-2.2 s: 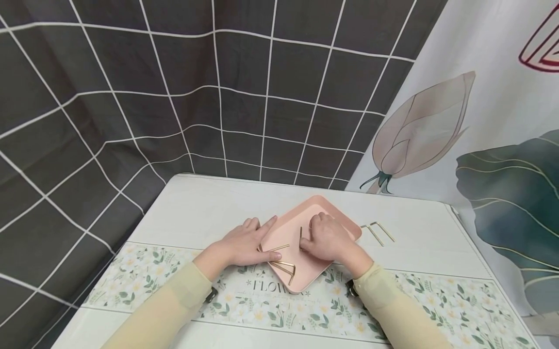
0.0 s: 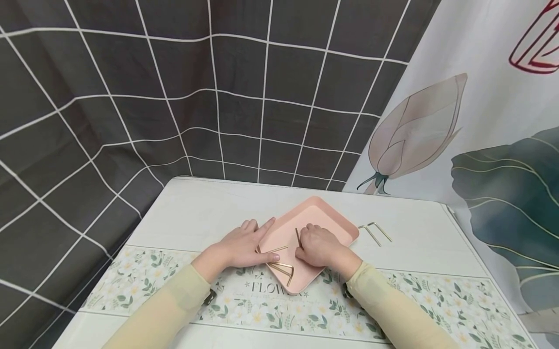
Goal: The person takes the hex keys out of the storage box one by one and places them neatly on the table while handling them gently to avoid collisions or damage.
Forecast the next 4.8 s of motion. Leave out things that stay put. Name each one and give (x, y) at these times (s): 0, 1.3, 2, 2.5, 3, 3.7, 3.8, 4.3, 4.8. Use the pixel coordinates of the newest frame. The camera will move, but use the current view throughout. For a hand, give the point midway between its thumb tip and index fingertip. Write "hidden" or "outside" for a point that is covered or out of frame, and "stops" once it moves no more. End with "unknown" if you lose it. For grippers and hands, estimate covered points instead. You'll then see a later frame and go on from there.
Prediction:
gold L-shaped hex key: (299, 239) (297, 241) (301, 238) (307, 233) (316, 229) (332, 225) (335, 225) (348, 225) (358, 224)
right hand: (306, 248) (309, 252) (313, 247) (317, 241) (327, 238) (344, 235) (347, 236) (359, 236) (365, 236)

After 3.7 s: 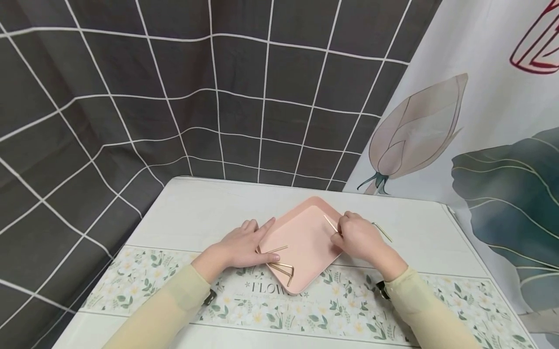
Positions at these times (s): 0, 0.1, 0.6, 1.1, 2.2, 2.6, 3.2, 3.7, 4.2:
gold L-shaped hex key: (333, 225) (335, 225) (348, 225) (358, 225) (382, 225) (390, 226) (395, 227) (394, 228) (390, 230)
right hand: (345, 236) (348, 236) (359, 236) (366, 236) (394, 237) (402, 238) stops

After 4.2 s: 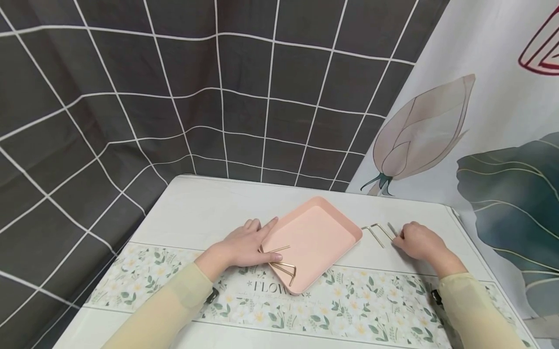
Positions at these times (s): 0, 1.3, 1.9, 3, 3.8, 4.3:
right hand: (407, 242) (407, 242) (403, 234) (383, 226) (339, 228) (318, 241)

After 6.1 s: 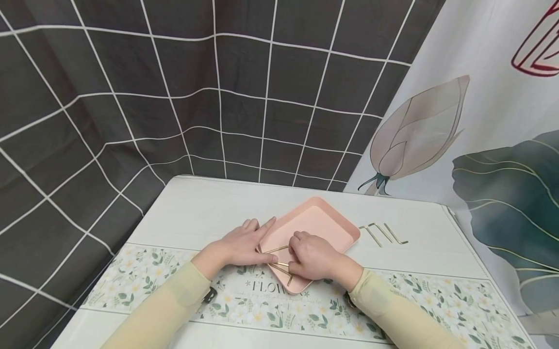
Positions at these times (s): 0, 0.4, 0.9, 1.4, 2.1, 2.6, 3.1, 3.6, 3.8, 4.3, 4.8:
gold L-shaped hex key: (283, 264) (283, 264) (283, 263) (283, 263) (284, 262) (290, 256) (299, 247) (307, 243) (311, 241) (321, 236) (338, 232)
right hand: (297, 261) (297, 263) (295, 265) (296, 267) (299, 269) (305, 265) (313, 254) (321, 250) (325, 248) (337, 244) (351, 242)

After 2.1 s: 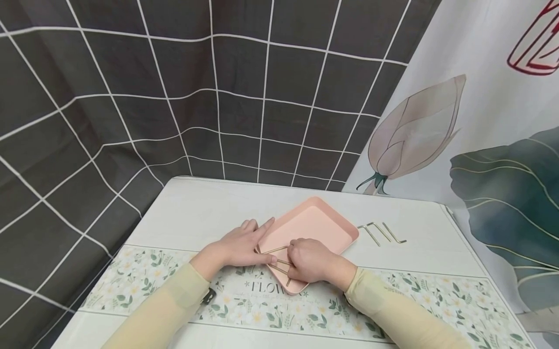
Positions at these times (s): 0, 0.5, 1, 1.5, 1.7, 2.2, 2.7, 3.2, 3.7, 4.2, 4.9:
gold L-shaped hex key: (283, 262) (288, 256) (298, 247) (306, 243) (310, 241) (320, 236) (336, 232) (352, 231) (366, 230) (377, 230) (389, 229)
right hand: (298, 269) (304, 264) (312, 254) (320, 250) (324, 248) (335, 244) (350, 242) (365, 240) (380, 241) (390, 241) (403, 241)

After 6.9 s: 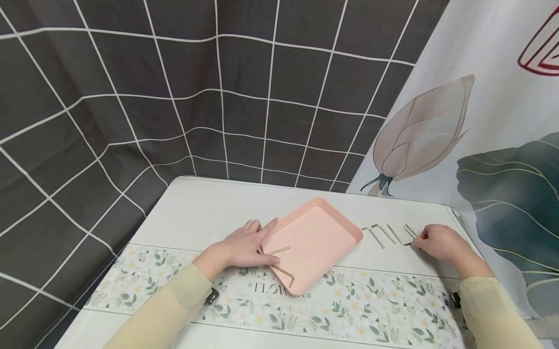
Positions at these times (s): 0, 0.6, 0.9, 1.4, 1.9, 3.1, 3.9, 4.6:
right hand: (428, 243) (427, 244) (426, 244) (426, 243) (426, 233) (392, 224) (364, 223) (346, 226)

